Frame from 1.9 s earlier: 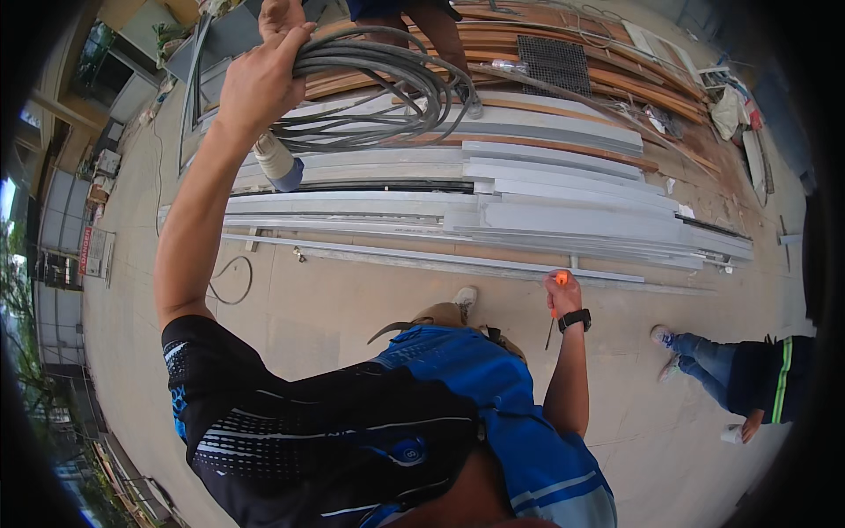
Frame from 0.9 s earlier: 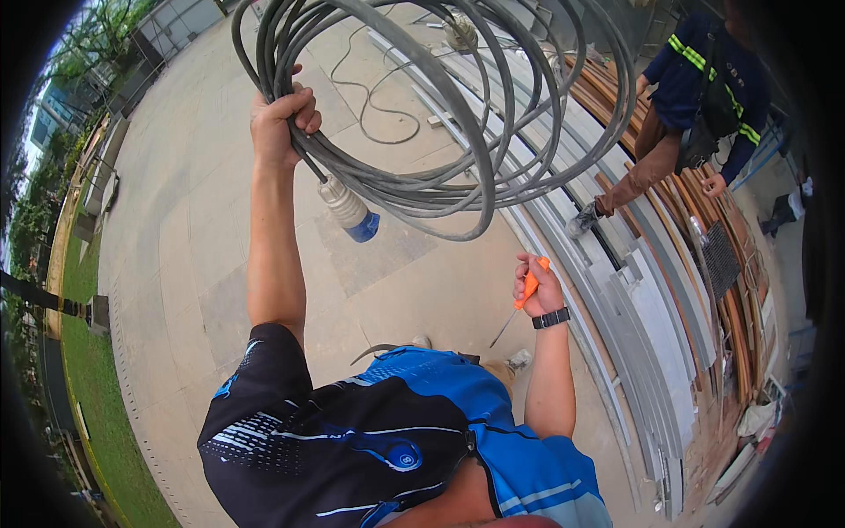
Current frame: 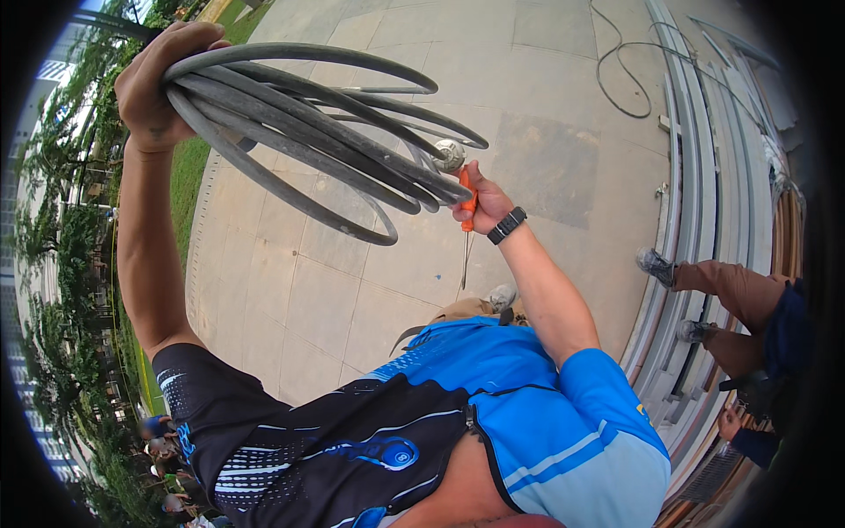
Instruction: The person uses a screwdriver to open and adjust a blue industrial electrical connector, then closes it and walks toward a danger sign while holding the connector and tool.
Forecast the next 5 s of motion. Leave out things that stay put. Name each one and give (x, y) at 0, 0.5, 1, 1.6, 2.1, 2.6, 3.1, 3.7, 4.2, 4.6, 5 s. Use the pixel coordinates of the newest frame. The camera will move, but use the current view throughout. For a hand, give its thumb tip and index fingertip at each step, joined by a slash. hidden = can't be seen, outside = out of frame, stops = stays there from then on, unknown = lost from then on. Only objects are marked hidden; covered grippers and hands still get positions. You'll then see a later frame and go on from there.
orange-handled screwdriver: (467, 211) (549, 201) (665, 186) (541, 210) (598, 186) (627, 181) (643, 172) (657, 211) (637, 239) (603, 217) (592, 207)
coiled grey cable: (317, 139) (347, 149) (476, 184) (519, 187) stops
blue and white three-pin plug: (449, 156) (535, 159) (621, 138) (511, 203) (538, 227) (546, 235) (549, 233) (558, 243) (553, 233) (534, 204) (531, 189)
blue and white socket connector: (242, 140) (274, 191) (412, 207) (475, 182) stops
left hand: (223, 47)/(213, 19) (256, 107)/(262, 84) (430, 188)/(434, 141) (539, 219)/(528, 186) (549, 240)/(543, 211) (556, 249)/(552, 220) (557, 243)/(554, 219) (552, 252)/(554, 225) (540, 239)/(546, 217) (520, 208)/(530, 188) (509, 185)/(525, 169)
right hand: (478, 158)/(442, 168) (561, 165)/(552, 160) (642, 165)/(670, 132) (511, 220)/(520, 173) (758, 283)/(676, 133) (708, 244)/(634, 144) (718, 221)/(648, 129) (645, 223)/(658, 187) (665, 236)/(651, 232) (610, 226)/(608, 210) (598, 202)/(596, 212)

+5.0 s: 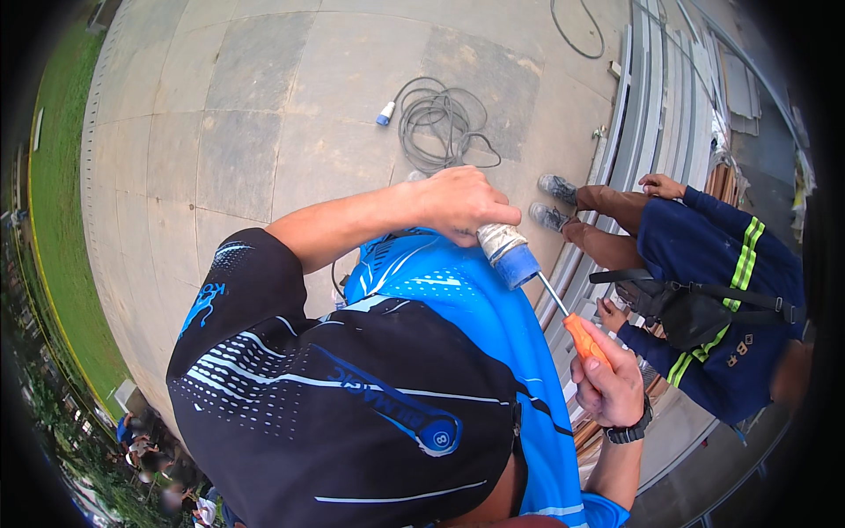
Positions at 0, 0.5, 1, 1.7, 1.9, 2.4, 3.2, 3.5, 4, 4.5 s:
orange-handled screwdriver: (581, 334) (572, 355) (607, 387) (618, 429) (613, 436) (631, 407) (609, 364) (621, 353) (625, 334) (636, 329)
blue and white three-pin plug: (507, 253) (504, 280) (518, 300) (508, 276) (505, 269) (500, 246) (494, 232) (497, 234) (521, 263) (526, 267)
left hand: (476, 235)/(503, 225) (470, 263)/(496, 253) (505, 305)/(519, 290) (507, 290)/(519, 269) (509, 282)/(522, 260) (500, 267)/(509, 244) (494, 254)/(501, 229) (499, 256)/(503, 234) (510, 281)/(518, 258) (515, 286)/(524, 263)
right hand: (592, 357)/(579, 320) (578, 377)/(579, 340) (597, 412)/(637, 384) (596, 443)/(660, 411) (592, 449)/(631, 420) (634, 415)/(661, 395) (635, 374)/(644, 342) (659, 359)/(666, 328) (668, 355)/(690, 314) (681, 366)/(703, 329)

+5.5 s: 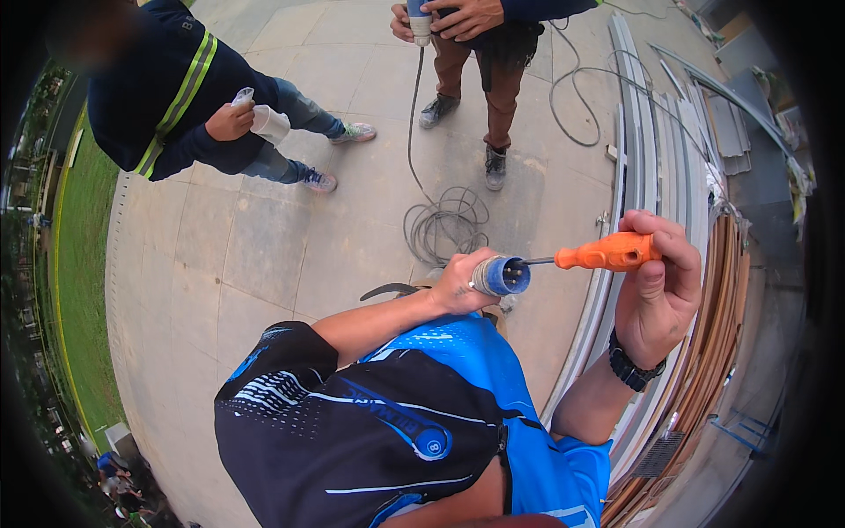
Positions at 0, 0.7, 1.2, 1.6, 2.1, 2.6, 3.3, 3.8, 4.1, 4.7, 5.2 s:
orange-handled screwdriver: (601, 253) (609, 246) (592, 281) (589, 334) (629, 296) (650, 346) (563, 275) hidden hidden hidden hidden
blue and white three-pin plug: (500, 276) (495, 269) (484, 273) (488, 293) (484, 282) (484, 296) (471, 288) (509, 298) (545, 327) (559, 360) (556, 361)
blue and white socket connector: (420, 20) (420, 20) (420, 20) (420, 20) (420, 20) (420, 20) (560, 204) (593, 349) (581, 367) (579, 394) (575, 396)
left hand: (499, 293)/(505, 264) (497, 287)/(500, 259) (496, 286)/(494, 255) (496, 305)/(496, 273) (495, 293)/(493, 266) (491, 299)/(491, 276) (481, 290)/(476, 272) (535, 320)/(536, 289) (546, 353)/(555, 323) (546, 384)/(564, 351) (547, 381)/(558, 354)
right hand: (654, 278)/(654, 230) (669, 263)/(668, 215) (645, 287)/(645, 242) (534, 408)/(641, 325) (640, 342)/(685, 272) (670, 386)/(718, 349) (549, 232)/(563, 219) (585, 350)/(601, 330) (572, 373)/(589, 354) (546, 397)/(571, 379) (544, 393)/(570, 375)

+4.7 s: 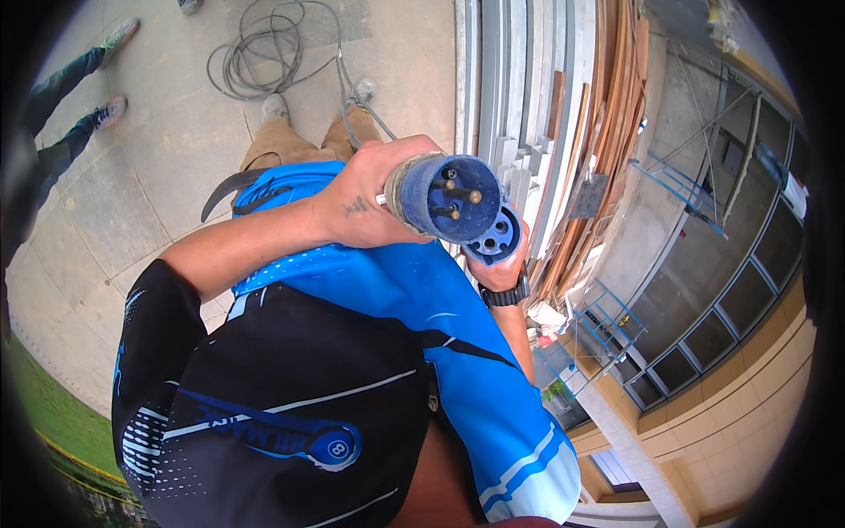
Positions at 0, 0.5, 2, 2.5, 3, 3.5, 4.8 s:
orange-handled screwdriver: hidden hidden hidden hidden hidden (641, 239) (505, 28)
blue and white three-pin plug: (446, 197) (442, 196) (436, 195) (432, 199) (420, 194) (375, 169) (276, 76)
blue and white socket connector: (494, 236) (489, 234) (485, 232) (483, 233) (475, 224) outside outside
left hand: (440, 236)/(449, 181) (439, 228)/(442, 185) (428, 228)/(439, 183) (428, 229)/(435, 186) (423, 221)/(424, 177) (403, 186)/(383, 151) (308, 91)/(280, 65)
right hand: (448, 228)/(473, 196) (443, 223)/(471, 190) (439, 223)/(463, 193) (436, 221)/(463, 190) (437, 208)/(456, 180) (751, 287)/(776, 203) (484, 13)/outside

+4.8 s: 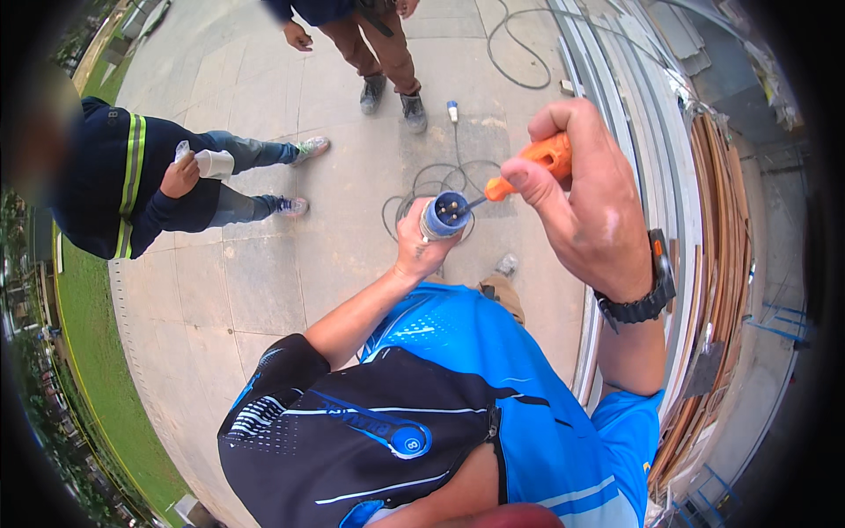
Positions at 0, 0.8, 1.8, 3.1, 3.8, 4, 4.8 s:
orange-handled screwdriver: (528, 169) (329, 58) (201, 15) outside (299, 31) (315, 7) outside
blue and white three-pin plug: (446, 215) (352, 174) (252, 57) (306, 16) (306, 50) (319, 28) outside
left hand: (466, 232)/(450, 208) (381, 179)/(358, 168) (268, 63)/(256, 65) (328, 22)/(319, 21) (315, 63)/(307, 60) (319, 45)/(316, 38) (319, 0)/outside
right hand: (519, 165)/(548, 134) (275, 29)/(298, 9) outside outside (413, 215)/(422, 221) (429, 251)/(429, 254) (405, 259)/(416, 263)

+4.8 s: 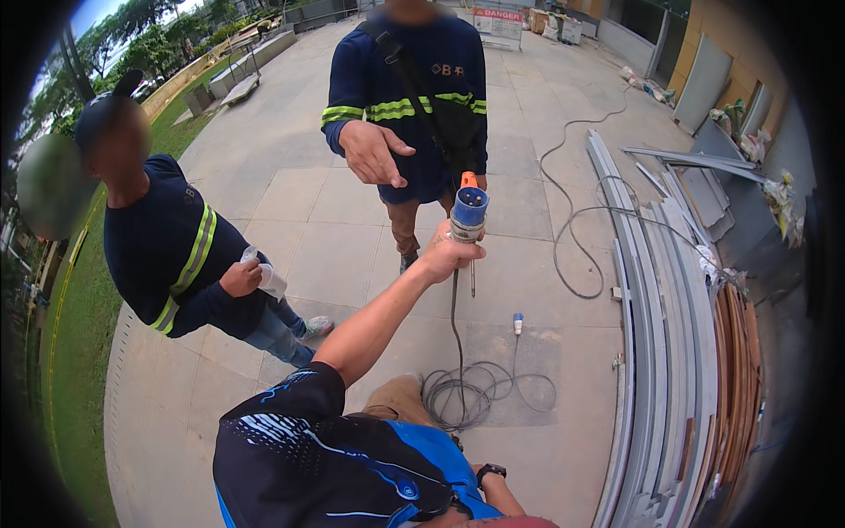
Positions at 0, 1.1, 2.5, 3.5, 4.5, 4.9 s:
orange-handled screwdriver: (469, 182) (484, 269) hidden (141, 506) (240, 502) (232, 471)
blue and white three-pin plug: (467, 214) (466, 320) (357, 414) (334, 395) (342, 421) (337, 418)
left hand: (483, 252)/(478, 238) (466, 344)/(472, 321) (359, 433)/(355, 424) (336, 414)/(334, 400) (354, 425)/(336, 405) (352, 423)/(331, 405)
right hand: (461, 471)/(466, 471) (504, 274)/(502, 248) (445, 449)/(456, 451) outside/(123, 527) outside/(163, 524) (221, 481)/(203, 428)

